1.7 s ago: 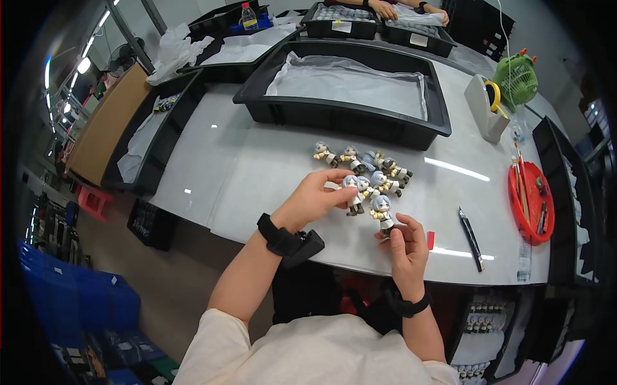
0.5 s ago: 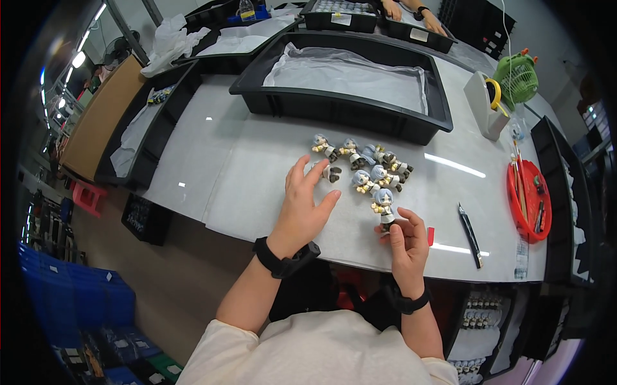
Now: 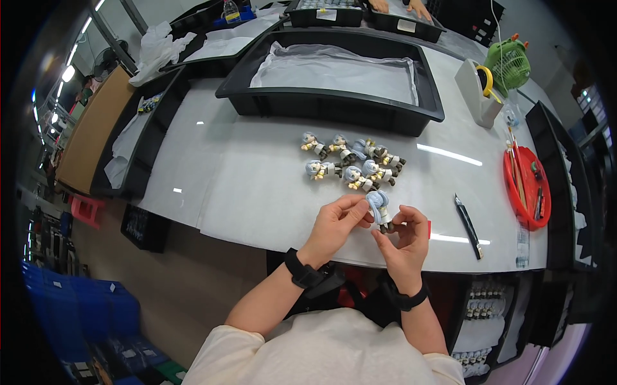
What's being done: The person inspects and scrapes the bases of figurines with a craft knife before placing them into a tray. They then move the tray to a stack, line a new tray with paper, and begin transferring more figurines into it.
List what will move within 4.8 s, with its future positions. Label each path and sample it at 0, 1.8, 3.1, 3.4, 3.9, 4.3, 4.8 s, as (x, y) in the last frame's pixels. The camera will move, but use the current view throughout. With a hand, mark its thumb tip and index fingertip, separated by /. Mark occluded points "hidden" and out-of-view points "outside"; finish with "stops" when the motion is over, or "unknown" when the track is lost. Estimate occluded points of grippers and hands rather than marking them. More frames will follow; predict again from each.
blue-haired figurine: (380, 210) (379, 211) (515, 302) hidden hidden hidden hidden
blue-haired figurine: (323, 169) (323, 169) (323, 169) (323, 169) (323, 169) (324, 172) (357, 199)
left hand: (364, 204)/(373, 196) (363, 206)/(368, 193) (345, 209)/(352, 195) (342, 210)/(347, 197) (348, 217)/(351, 206) (322, 174)/(326, 160) (346, 216)/(358, 187)
right hand: (375, 234)/(401, 208) (377, 233)/(397, 209) (509, 304)/(519, 302) (494, 313)/(502, 305) (491, 308)/(500, 300) (521, 296)/(527, 290) (421, 256)/(428, 238)

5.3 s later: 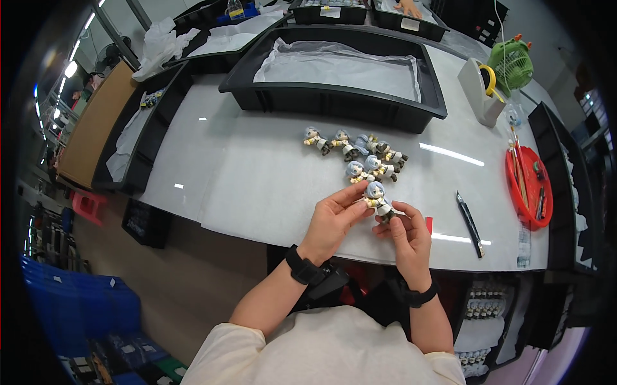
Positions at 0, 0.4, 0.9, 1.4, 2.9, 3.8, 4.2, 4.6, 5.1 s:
blue-haired figurine: (380, 202) (382, 205) (381, 209) (379, 209) (503, 310) (499, 308) (499, 308) (499, 308) hidden
white paper sheet: (480, 334) (480, 334) (480, 334) (480, 334) (480, 334) (487, 326) (484, 330) (487, 330) (511, 313)
left hand: (364, 204)/(369, 183) (366, 207)/(372, 185) (365, 204)/(373, 188) (361, 201)/(372, 189) (347, 224)/(362, 210) (349, 226)/(356, 211) (350, 226)/(359, 212) (351, 230)/(362, 216) (351, 229)/(365, 214)
right hand: (395, 219)/(391, 205) (397, 223)/(398, 205) (387, 232)/(404, 204) (387, 233)/(405, 204) (499, 312)/(507, 311) (497, 326)/(506, 325) (465, 348)/(474, 357) (462, 345)/(461, 347) (484, 305)/(494, 305)

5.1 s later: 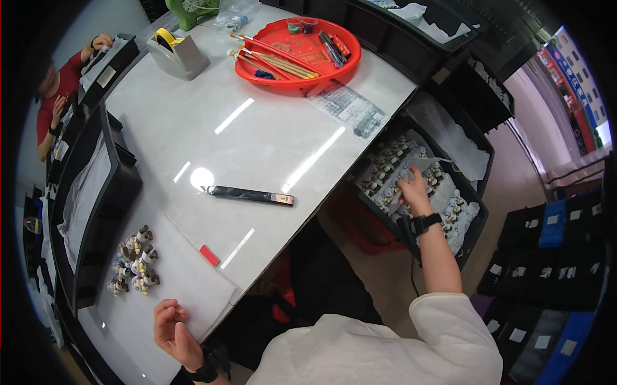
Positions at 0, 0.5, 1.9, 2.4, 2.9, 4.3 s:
blue-haired figurine: (118, 284) (118, 284) (118, 284) (118, 284) (118, 284) (172, 297)
white paper sheet: (424, 176) (405, 164) (389, 183) (398, 161) hidden (314, 299)
left hand: (180, 325)/(173, 307) (181, 325)/(174, 308) (182, 323)/(176, 306) (183, 325)/(173, 311) (194, 312)/(187, 302) (154, 300)/(156, 286)
right hand: (399, 180)/(410, 165) (378, 175)/(380, 170) (393, 162)/(404, 149) (366, 192)/(383, 170) (363, 161)/(353, 152) (183, 294)/(174, 280)

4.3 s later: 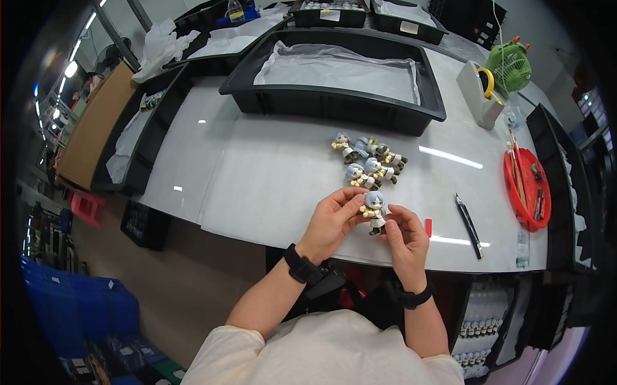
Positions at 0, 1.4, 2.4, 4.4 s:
left hand: (360, 196)/(369, 192) (361, 201)/(371, 190) (364, 204)/(372, 190) (348, 216)/(355, 203)
right hand: (389, 222)/(389, 207) (375, 235)/(401, 203) (376, 234)/(398, 205) (492, 279)/(494, 278)

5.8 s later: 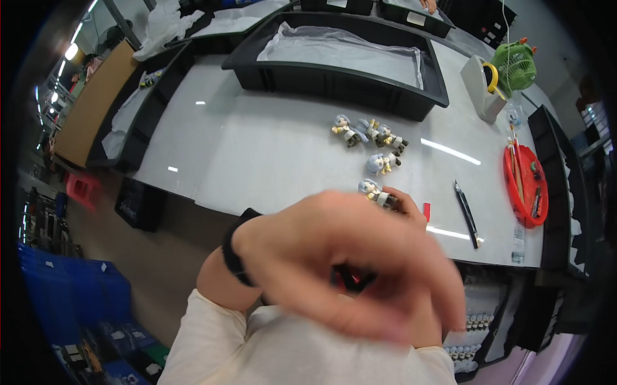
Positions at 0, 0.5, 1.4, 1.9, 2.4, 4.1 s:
blue-haired figurine: (378, 194) (365, 194) (367, 194) (382, 186) (375, 188) (365, 201)
left hand: (389, 346)/(420, 326) outside outside (356, 182)/(358, 171) (358, 184)/(365, 175) (345, 201)/(356, 180)
right hand: (377, 208)/(384, 191) (367, 206)/(374, 189) (373, 205)/(378, 191) (385, 202)/(390, 193) (375, 208)/(384, 196) (371, 215)/(371, 197)

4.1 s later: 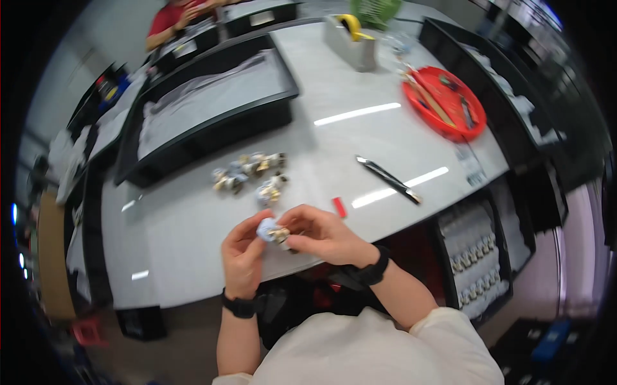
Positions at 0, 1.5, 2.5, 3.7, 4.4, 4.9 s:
blue-haired figurine: (226, 180) (226, 180) (206, 177) (273, 221) (283, 216) (285, 220)
left hand: (264, 240)/(263, 216) (253, 230)/(253, 219) (201, 177)/(201, 163) (249, 219)/(257, 203) (255, 219)/(264, 204) (257, 217)/(266, 202)
right hand: (290, 242)/(281, 226) (446, 200)/(448, 199) (265, 251)/(270, 247) (284, 237)/(281, 222) (296, 226)/(292, 210) (293, 236)/(293, 213)

